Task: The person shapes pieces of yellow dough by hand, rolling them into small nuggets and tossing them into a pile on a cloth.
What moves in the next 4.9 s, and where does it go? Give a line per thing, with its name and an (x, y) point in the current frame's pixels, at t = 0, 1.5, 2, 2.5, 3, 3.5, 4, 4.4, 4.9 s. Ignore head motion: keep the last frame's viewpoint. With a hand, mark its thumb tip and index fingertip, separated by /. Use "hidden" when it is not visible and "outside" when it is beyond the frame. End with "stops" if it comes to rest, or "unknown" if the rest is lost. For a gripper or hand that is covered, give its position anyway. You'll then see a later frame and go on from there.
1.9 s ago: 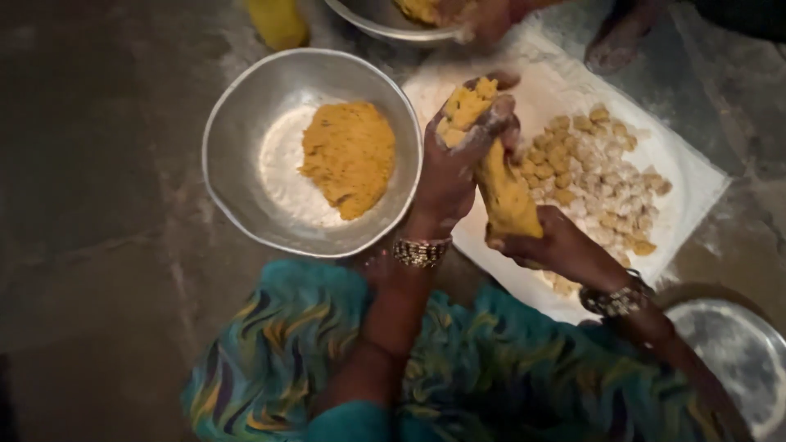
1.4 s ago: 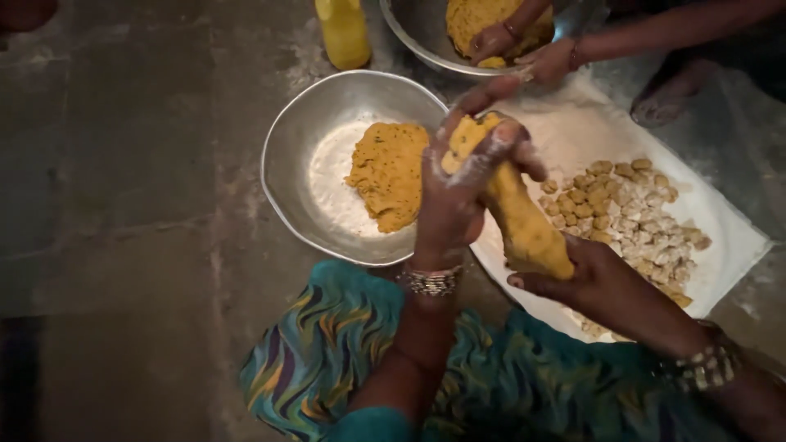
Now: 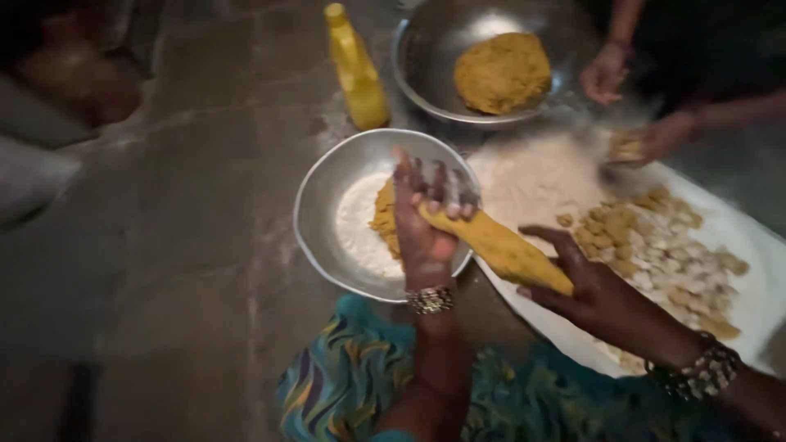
yellow dough roll: (491, 242) (563, 220) (596, 213) (579, 224) (528, 231) (514, 226) (495, 235) (497, 242) (487, 244)
left hand: (394, 162)/(414, 202) (549, 177)/(574, 201) (620, 231)/(624, 196) (595, 232)/(602, 208) (519, 168)/(527, 197) (476, 158)/(493, 173) (437, 153)/(458, 185) (442, 158)/(471, 141) (410, 158)/(443, 160)
right hand: (522, 289)/(523, 231) (625, 236)/(552, 229) (598, 247)/(571, 253) (576, 272)/(566, 267) (543, 284)/(541, 291) (545, 304)/(538, 290) (529, 314)/(531, 301) (528, 320)/(522, 291) (532, 302)/(535, 260)

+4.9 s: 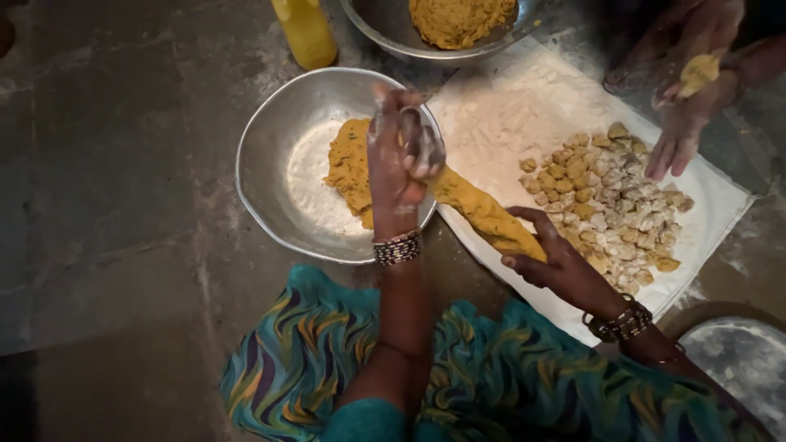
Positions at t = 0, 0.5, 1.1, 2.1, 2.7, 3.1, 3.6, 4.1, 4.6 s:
yellow dough roll: (464, 200) (560, 215) (573, 189) (519, 203) (519, 216) (531, 232) (547, 233) (505, 221) (500, 180)
left hand: (378, 96)/(419, 100) (527, 155)/(553, 172) (594, 203)/(603, 192) (462, 120)/(487, 155) (494, 143)/(511, 160) (542, 182)/(580, 173) (540, 173)/(558, 186) (471, 143)/(481, 181) (484, 150)/(485, 151)
right hand: (506, 260)/(511, 215) (615, 199)/(559, 180) (585, 233)/(572, 208) (510, 257)/(507, 266) (502, 281)/(494, 272) (572, 258)/(499, 254) (561, 265)/(502, 271) (492, 281)/(493, 239) (522, 272)/(510, 256)

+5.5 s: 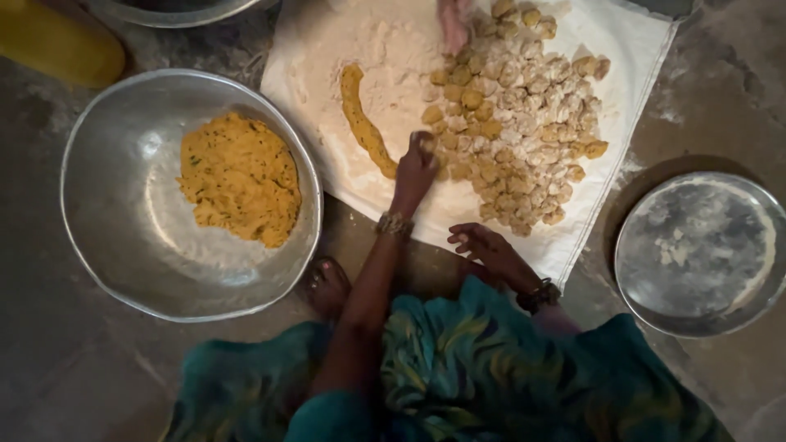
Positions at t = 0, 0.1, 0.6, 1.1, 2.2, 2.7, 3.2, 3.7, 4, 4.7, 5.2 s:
yellow dough roll: (365, 128) (365, 128) (365, 128) (347, 106) (383, 123) (411, 209) (419, 227) (398, 242) (354, 263) (304, 303) (371, 275)
left hand: (438, 156)/(431, 139) (437, 135)/(433, 120) (455, 142)/(453, 109) (356, 101)/(326, 87) (400, 135)/(376, 129) (403, 159)/(435, 163) (413, 175)/(422, 163) (397, 150)/(413, 139) (336, 150)/(351, 131) (264, 156)/(287, 148) (347, 133)/(335, 98)
right hand: (464, 238)/(453, 234) (462, 240)/(450, 234) (462, 250)/(451, 237) (460, 246)/(452, 241) (473, 239)/(463, 232) (478, 184)/(445, 183) (416, 218)/(424, 221) (422, 242)/(429, 253) (406, 262)/(423, 278) (402, 280)/(408, 283) (433, 270)/(430, 268)

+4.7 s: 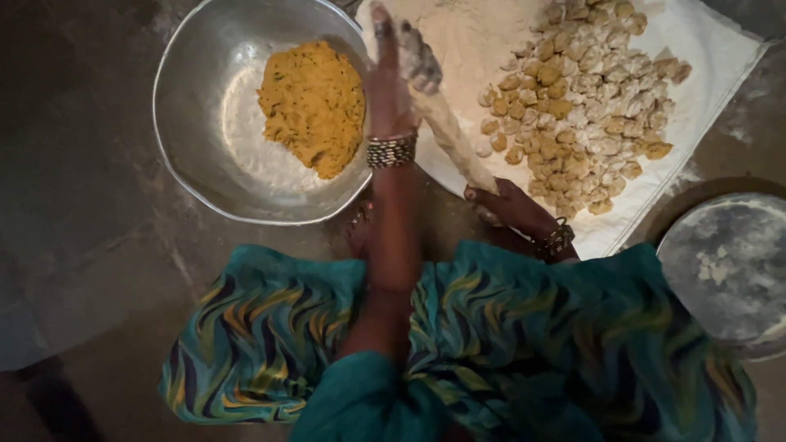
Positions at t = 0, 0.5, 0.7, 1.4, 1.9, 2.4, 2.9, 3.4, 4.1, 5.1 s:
yellow dough roll: (438, 117) (481, 111) (535, 137) (573, 165) (564, 167) (588, 185) (563, 163) stops
left hand: (390, 33)/(406, 37) (461, 38)/outside (523, 86)/(526, 41) (568, 163)/(566, 144) (552, 162)/(548, 135) (553, 181)/(570, 125) (561, 173)/(565, 147) (547, 168)/(549, 152) (553, 170)/(553, 134) (562, 172)/(561, 133)
right hand: (469, 193)/(470, 201) (497, 194)/(492, 196) (521, 167)/(533, 129) (559, 177)/(583, 155) (560, 175)/(572, 159) (629, 157)/(605, 147) (550, 175)/(575, 159) (573, 170)/(579, 156) (544, 171)/(567, 154) (563, 175)/(576, 161)

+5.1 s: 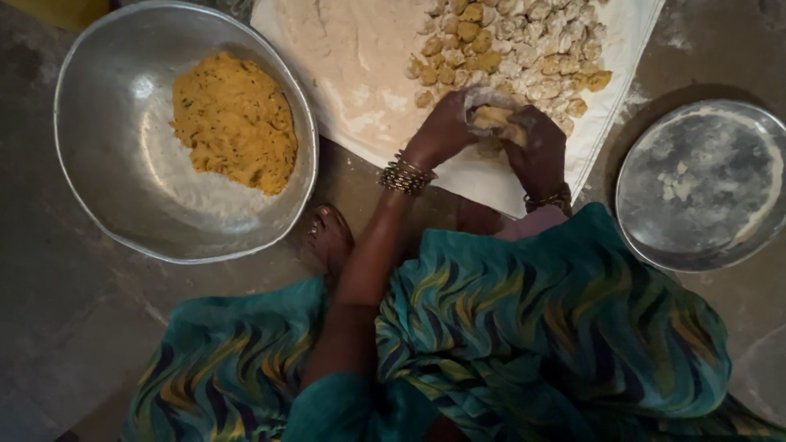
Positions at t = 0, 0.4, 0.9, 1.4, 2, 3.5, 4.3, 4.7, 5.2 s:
yellow dough roll: (499, 123) (494, 123) (521, 137) (490, 123) (487, 117) (431, 71) (436, 75) (446, 94) (483, 105)
left hand: (500, 134)/(491, 90) (489, 133)/(481, 109) (496, 147)/(498, 89) (488, 133)/(469, 85) (479, 124)/(468, 98) (444, 49)/(429, 51) (439, 45)/(423, 17) (467, 79)/(456, 43) (487, 89)/(495, 68)
right hand: (503, 136)/(511, 119) (505, 140)/(500, 122) (547, 103)/(525, 89) (478, 139)/(494, 112) (491, 129)/(490, 111) (433, 130)/(442, 142) (444, 128)/(440, 125) (445, 132)/(446, 127) (465, 116)/(487, 73)

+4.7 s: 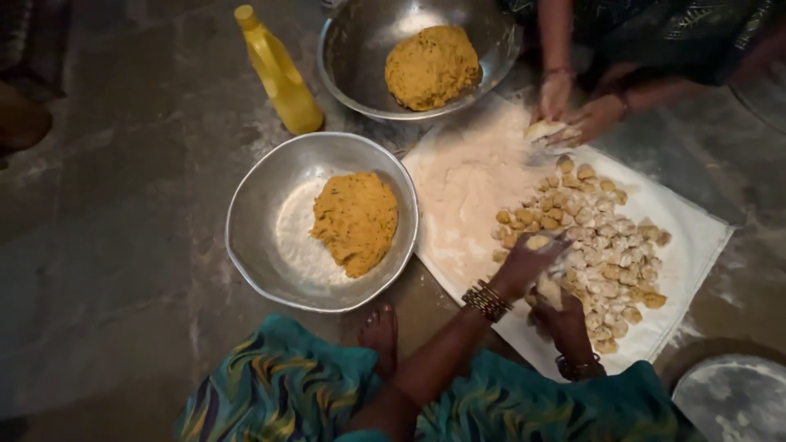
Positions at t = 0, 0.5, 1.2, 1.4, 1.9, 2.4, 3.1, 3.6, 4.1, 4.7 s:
yellow dough roll: (544, 270) (571, 289) (587, 293) (587, 295) (573, 283) (614, 307) (577, 291) (564, 288) (637, 322) (556, 314)
left hand: (566, 263)/(565, 239) (578, 277)/(587, 269) (566, 281)/(573, 268) (576, 294)/(583, 279) (568, 289)/(584, 276) (566, 286)/(577, 266) (576, 298)/(584, 271) (568, 298)/(577, 284) (563, 311)/(566, 299) (558, 320)/(563, 299)
right hand: (533, 299)/(533, 298) (555, 291)/(578, 271) (577, 300)/(596, 285) (570, 301)/(601, 284) (582, 301)/(588, 285) (619, 298)/(631, 283) (578, 307)/(586, 286) (574, 306)/(575, 295) (635, 319)/(643, 307) (541, 321)/(549, 297)

